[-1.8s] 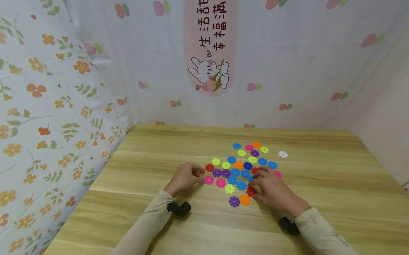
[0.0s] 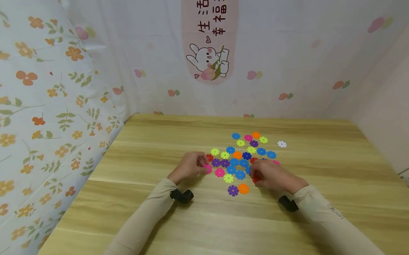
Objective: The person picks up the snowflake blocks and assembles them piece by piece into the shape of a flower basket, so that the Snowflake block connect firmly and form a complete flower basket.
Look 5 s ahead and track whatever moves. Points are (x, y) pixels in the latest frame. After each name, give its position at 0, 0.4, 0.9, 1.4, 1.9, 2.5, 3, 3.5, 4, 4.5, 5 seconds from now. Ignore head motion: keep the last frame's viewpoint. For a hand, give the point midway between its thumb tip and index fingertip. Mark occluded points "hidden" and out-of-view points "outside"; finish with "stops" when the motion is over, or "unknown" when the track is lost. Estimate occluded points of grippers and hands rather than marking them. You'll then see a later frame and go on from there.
pink snowflake block: (208, 169) (207, 167) (210, 164) (213, 163) (214, 163) (218, 163) (226, 159) (227, 160) (229, 157) (227, 160) (221, 160)
red snowflake block: (256, 179) (257, 178) (257, 175) (257, 176) (258, 174) (248, 159) (238, 154) (235, 154) (234, 153) (229, 154) (223, 153)
left hand: (210, 169) (210, 167) (213, 163) (215, 163) (215, 163) (221, 163) (230, 156) (232, 156) (234, 155) (230, 156) (223, 155)
right hand: (256, 183) (259, 181) (260, 179) (259, 179) (260, 178) (251, 162) (240, 155) (238, 154) (239, 154) (238, 156) (245, 184)

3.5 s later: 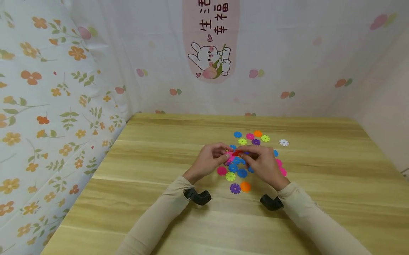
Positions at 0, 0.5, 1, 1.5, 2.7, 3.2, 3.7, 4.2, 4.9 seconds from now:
pink snowflake block: (229, 158) (231, 155) (229, 158) (223, 159) (226, 160) (231, 164) (232, 164) (233, 167) (235, 166)
red snowflake block: (236, 152) (236, 151) (231, 152) (225, 152) (226, 153) (231, 156) stops
orange snowflake block: (245, 187) (245, 187) (245, 187) (245, 187) (244, 173) (240, 156) (239, 155) (238, 157) (239, 159)
left hand: (234, 154) (236, 153) (232, 154) (225, 153) (230, 155) (235, 158) (235, 157) (237, 156) (238, 159)
right hand: (240, 153) (241, 152) (240, 154) (247, 183) (246, 173) (242, 158) (243, 156) (242, 158) (246, 160)

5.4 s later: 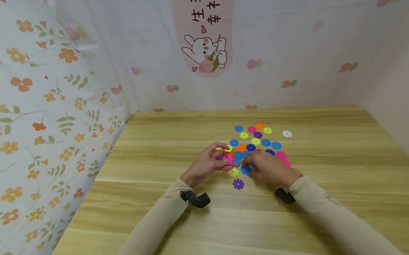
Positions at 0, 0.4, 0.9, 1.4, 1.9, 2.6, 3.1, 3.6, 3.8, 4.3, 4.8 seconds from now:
orange snowflake block: (231, 152) (233, 153) (235, 155) (239, 160) (240, 155) (236, 155) (235, 155) (234, 152) (234, 151) (235, 153) (235, 154)
blue snowflake block: (246, 170) (247, 169) (244, 153) (238, 156) (245, 156) (242, 157) (239, 158) (244, 152) (243, 152) (240, 156) (239, 157)
left hand: (231, 155) (233, 156) (236, 156) (238, 160) (239, 158) (237, 154) (235, 155) (234, 155) (233, 154) (236, 154) (237, 156)
right hand: (248, 171) (248, 169) (242, 154) (244, 158) (245, 155) (240, 156) (240, 157) (246, 149) (245, 147) (244, 155) (243, 156)

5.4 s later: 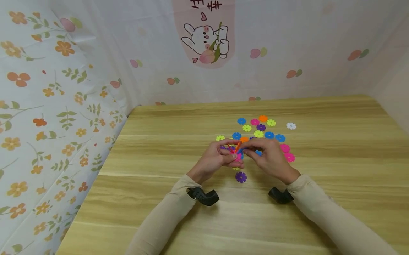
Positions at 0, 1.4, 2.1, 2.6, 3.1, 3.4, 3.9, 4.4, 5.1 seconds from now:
red snowflake block: (232, 150) (228, 150) (230, 149) (229, 149) (231, 153) (231, 154) (228, 150) (227, 153) (225, 158)
orange snowflake block: (238, 147) (232, 147) (234, 146) (233, 146) (236, 149) (236, 150) (233, 146) (229, 148) (226, 152)
blue snowflake block: (242, 152) (238, 148) (240, 145) (240, 146) (241, 148) (242, 148) (240, 146) (234, 145) (230, 147)
blue snowflake block: hidden (254, 157) (246, 150) (245, 150) (245, 151) (245, 151) (246, 148) (240, 147) (236, 148)
right hand: (243, 151) (257, 157) (249, 150) (249, 151) (249, 153) (249, 153) (251, 149) (255, 148) (255, 155)

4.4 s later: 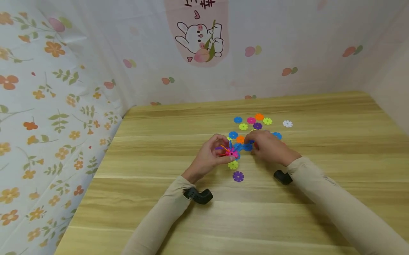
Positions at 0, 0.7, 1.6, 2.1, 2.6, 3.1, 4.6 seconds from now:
red snowflake block: (224, 153) (221, 158) (223, 157) (223, 153) (227, 154) (224, 150) (232, 157)
blue snowflake block: (230, 145) (226, 147) (229, 147) (229, 145) (232, 144) (232, 143) (217, 148)
blue snowflake block: (236, 147) (232, 147) (235, 147) (235, 144) (237, 143) (238, 143) (220, 143)
blue snowflake block: (248, 147) (249, 153) (240, 150) (240, 147) (241, 147) (241, 147) hidden
left hand: (235, 151) (238, 154) (240, 148) (237, 144) (231, 143) (236, 147) (228, 145)
right hand: (252, 147) (252, 154) (244, 152) (243, 148) (245, 147) (244, 149) (239, 175)

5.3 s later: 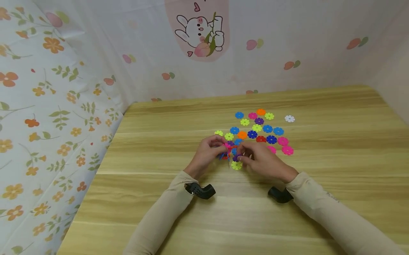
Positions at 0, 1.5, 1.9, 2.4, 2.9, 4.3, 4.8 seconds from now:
pink snowflake block: (229, 147) (237, 143) (232, 139) (226, 145) (228, 147) (224, 152) (233, 154)
red snowflake block: hidden (242, 138) (239, 133) (230, 137) (229, 140) hidden hidden
purple snowflake block: (236, 157) (244, 142) (242, 139) (234, 142) (235, 144) hidden hidden
pink snowflake block: (272, 150) (272, 150) (272, 150) (272, 150) (270, 150) (253, 158) (243, 149)
left hand: (230, 147) (243, 143) (239, 139) (238, 142) (239, 145) (233, 139) (235, 143)
right hand: (241, 158) (249, 143) (253, 137) (275, 149) (271, 151) (256, 157) (246, 149)

